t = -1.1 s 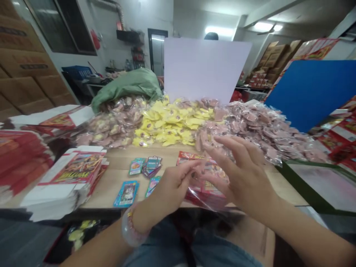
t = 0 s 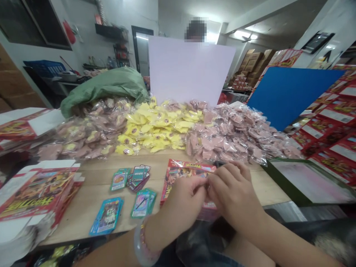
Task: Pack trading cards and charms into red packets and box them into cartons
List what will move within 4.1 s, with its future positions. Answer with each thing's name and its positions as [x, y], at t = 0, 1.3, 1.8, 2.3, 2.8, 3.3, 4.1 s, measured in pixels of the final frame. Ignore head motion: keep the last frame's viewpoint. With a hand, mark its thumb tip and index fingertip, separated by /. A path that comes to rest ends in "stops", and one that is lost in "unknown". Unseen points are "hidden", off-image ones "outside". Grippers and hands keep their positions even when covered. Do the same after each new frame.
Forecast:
stack of red printed packets: [184, 182] [184, 182] [184, 182] [184, 182] [184, 182] [184, 182] [194, 193]
clear plastic wrapper: [203, 204] [190, 238] outside hidden [206, 196] [195, 179] [194, 177]
left hand: [204, 190]/[213, 201] [171, 153]/[172, 138] unknown

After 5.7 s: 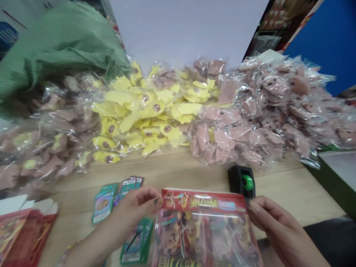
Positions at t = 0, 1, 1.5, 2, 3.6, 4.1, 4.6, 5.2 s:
stack of red printed packets: [205, 231] [208, 232] [207, 232] [206, 235] [203, 258] hidden hidden outside
clear plastic wrapper: [205, 236] [207, 233] [206, 233] [206, 236] [203, 257] hidden hidden hidden
left hand: [165, 200]/[160, 204] [165, 196]/[161, 198] [165, 197]/[162, 199] [164, 194]/[161, 200] [154, 241]/[168, 206] unknown
right hand: [254, 204]/[258, 218] [245, 199]/[251, 216] [243, 198]/[249, 211] [241, 199]/[245, 209] [253, 246]/[241, 212] unknown

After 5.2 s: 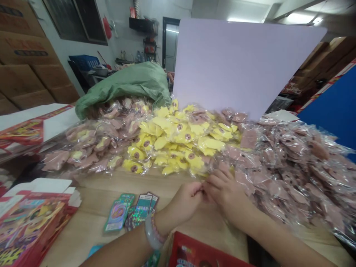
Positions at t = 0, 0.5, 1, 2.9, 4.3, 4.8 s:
stack of red printed packets: [206, 255] [206, 255] [206, 255] [206, 255] outside outside
left hand: [204, 195]/[210, 200] [205, 194]/[208, 193] [209, 213]/[208, 211] outside/[192, 266] outside outside
right hand: [205, 188]/[205, 193] [249, 189]/[245, 185] unknown

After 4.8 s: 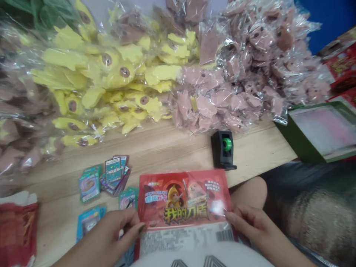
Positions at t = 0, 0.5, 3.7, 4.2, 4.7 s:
stack of red printed packets: [185, 211] [190, 210] hidden outside outside
clear plastic wrapper: [185, 224] [188, 223] hidden outside outside

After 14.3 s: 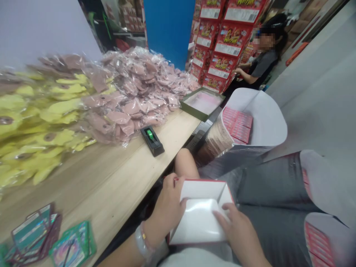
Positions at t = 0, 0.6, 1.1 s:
red and white folding carton: [201, 212] [201, 225] [192, 219]
left hand: [183, 196]/[186, 178] [180, 199]/[184, 188] [184, 203]/[183, 192]
right hand: [218, 212]/[220, 214] [215, 212]/[231, 192] [215, 211]/[230, 198]

